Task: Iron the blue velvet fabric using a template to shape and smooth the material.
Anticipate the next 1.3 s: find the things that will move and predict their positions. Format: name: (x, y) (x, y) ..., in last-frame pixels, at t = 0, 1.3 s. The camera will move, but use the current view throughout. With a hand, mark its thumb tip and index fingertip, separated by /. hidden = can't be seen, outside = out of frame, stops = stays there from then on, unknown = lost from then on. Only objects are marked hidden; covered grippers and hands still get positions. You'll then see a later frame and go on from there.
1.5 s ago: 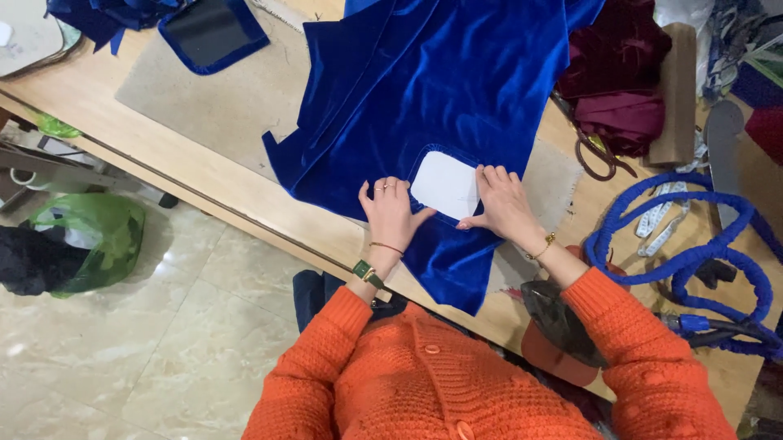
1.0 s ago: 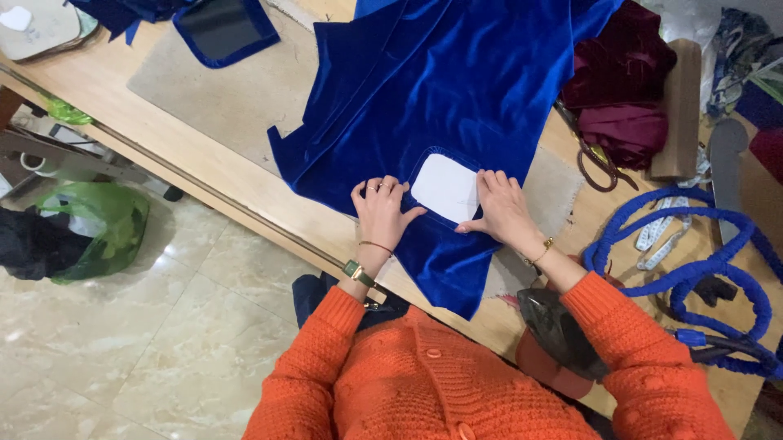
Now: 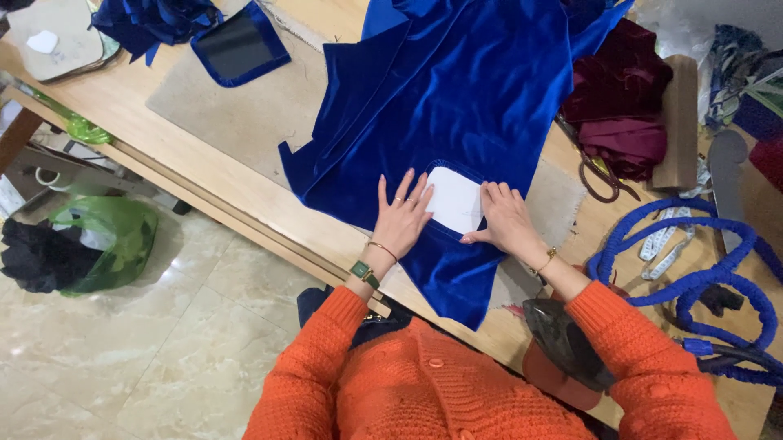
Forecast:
left hand: (433, 211)/(433, 186) (449, 243)/(474, 186)

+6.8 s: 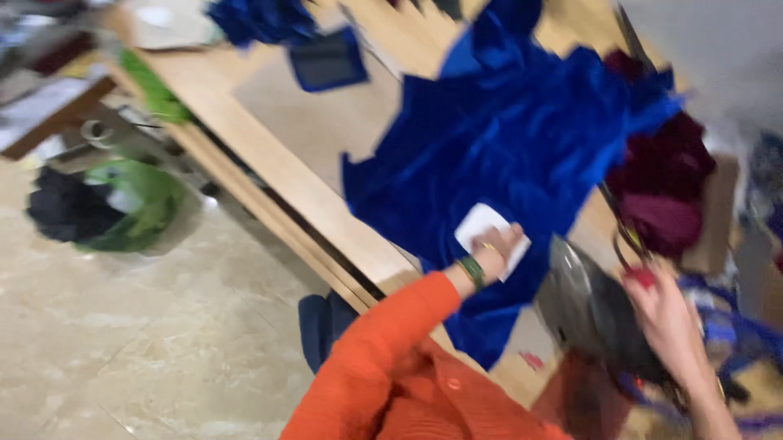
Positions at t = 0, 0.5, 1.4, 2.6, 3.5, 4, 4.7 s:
steam iron with red-tipped handle and blue hose: (608, 313) (588, 249) (547, 233) (536, 228) (567, 237) (548, 224) (560, 209)
left hand: (498, 266)/(519, 232) (485, 273)/(517, 247) (513, 270)/(513, 272) (514, 279)/(509, 275) (524, 282)/(517, 283) (532, 278)/(528, 282) (535, 266)/(531, 274)
right hand: (631, 285)/(634, 272) (584, 222)/(594, 207) (541, 208)/(551, 198) (524, 214)/(537, 199) (560, 203)/(570, 201) (538, 196)/(548, 178) (542, 273)/(538, 263)

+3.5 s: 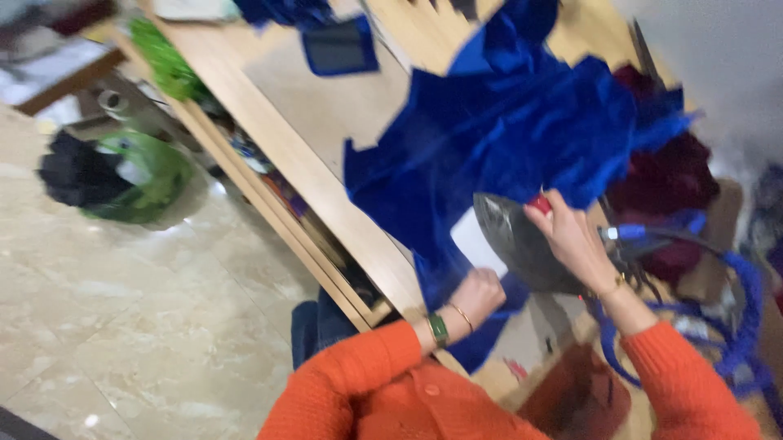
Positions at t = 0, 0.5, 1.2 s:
steam iron with red-tipped handle and blue hose: (536, 242) (520, 228) (535, 216)
left hand: (493, 283)/(487, 283) (503, 281)/(499, 284) (507, 270)/(503, 277)
right hand: (528, 206)/(540, 206) (508, 198)/(522, 182) (518, 279)/(514, 270)

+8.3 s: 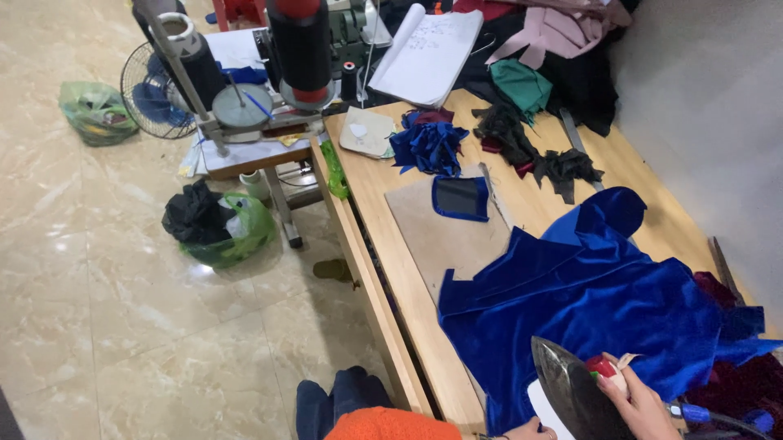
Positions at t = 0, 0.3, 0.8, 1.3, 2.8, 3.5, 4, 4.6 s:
steam iron with red-tipped handle and blue hose: (587, 398) (587, 391) (603, 405) outside outside outside outside outside
left hand: (554, 433)/(538, 435) outside outside (548, 435)/outside (619, 427)/(613, 423) (576, 359)/(582, 351) (512, 350)/(517, 347) (494, 369)/(498, 364)
right hand: (602, 381)/(604, 355) (590, 369)/(603, 369) (604, 378)/(623, 386) outside outside outside outside (638, 436)/outside

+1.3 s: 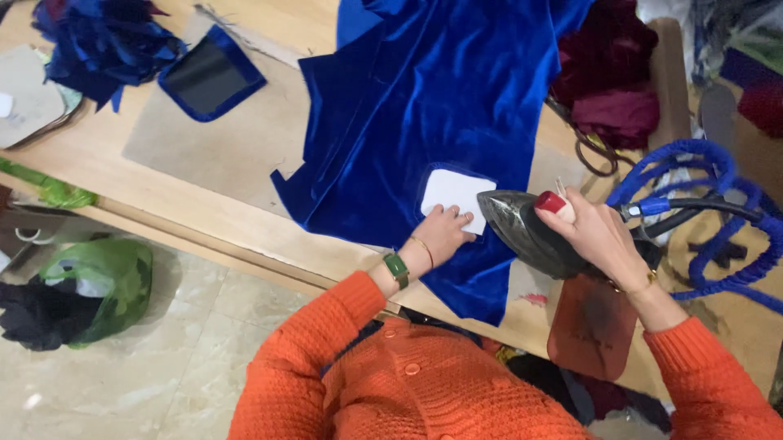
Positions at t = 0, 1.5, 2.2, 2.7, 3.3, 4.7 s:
steam iron with red-tipped handle and blue hose: (544, 231) (499, 218) (516, 248) (535, 232) (536, 217) (521, 203)
left hand: (466, 236)/(473, 239) (513, 182)/(510, 179) (449, 158)/(449, 147) (385, 210)/(386, 204) (382, 241)/(382, 234) (415, 243)/(412, 231)
right hand: (538, 212)/(564, 211) (508, 220)/(522, 202) (548, 253)/(526, 236) (526, 233)/(553, 218) (516, 201)/(547, 192) (504, 182)/(531, 179)

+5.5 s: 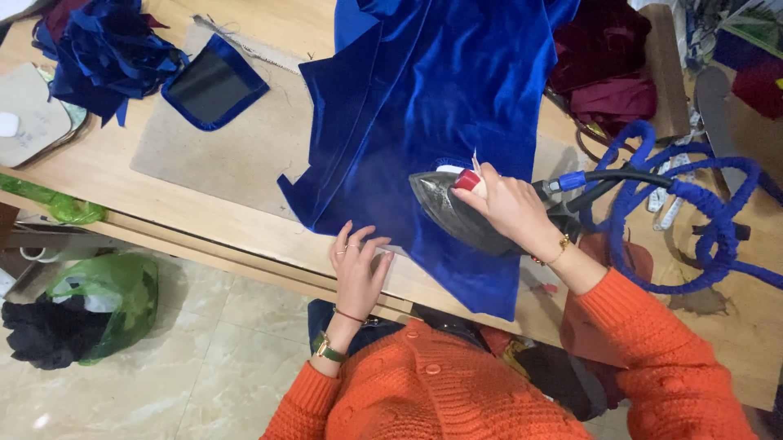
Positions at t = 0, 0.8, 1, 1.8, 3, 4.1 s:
steam iron with red-tipped handle and blue hose: (475, 211) (482, 232) (466, 222) (457, 212) (466, 208) (470, 218)
left hand: (390, 255)/(387, 244) (384, 253)/(383, 242) (385, 252)/(384, 241) (394, 257)/(381, 226) (384, 252)/(374, 230) (341, 228)/(321, 202)
right hand: (453, 195)/(480, 185) (468, 230)/(494, 215) (443, 219)/(473, 199) (439, 201)/(460, 175) (453, 196)/(482, 186) (457, 209)/(476, 189)

